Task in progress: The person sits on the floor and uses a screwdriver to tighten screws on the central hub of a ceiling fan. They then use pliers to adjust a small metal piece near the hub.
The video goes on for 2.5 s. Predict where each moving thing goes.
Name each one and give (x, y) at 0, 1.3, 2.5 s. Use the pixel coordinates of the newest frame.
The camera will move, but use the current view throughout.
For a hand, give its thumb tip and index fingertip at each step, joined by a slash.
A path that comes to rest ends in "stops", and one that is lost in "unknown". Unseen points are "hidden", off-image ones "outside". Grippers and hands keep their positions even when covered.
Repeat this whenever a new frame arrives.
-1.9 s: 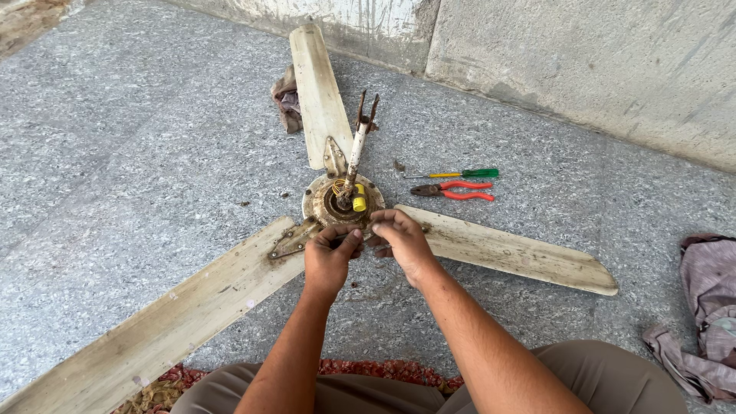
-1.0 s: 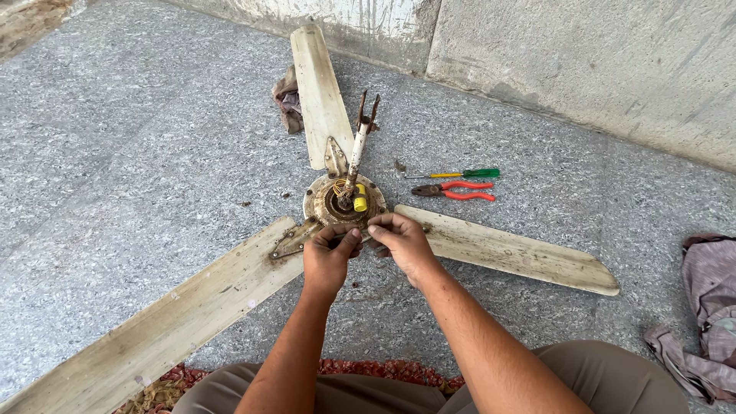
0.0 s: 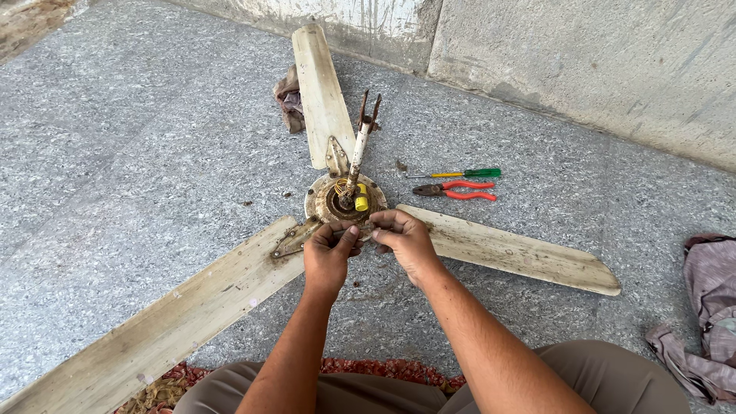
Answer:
thin metal pin: (361, 229) (357, 216) (384, 154)
left hand: (354, 228)/(356, 227) (351, 225)/(344, 213) (360, 207)/(356, 195)
right hand: (374, 232)/(371, 220) (373, 226)/(371, 222) (401, 167)/(398, 165)

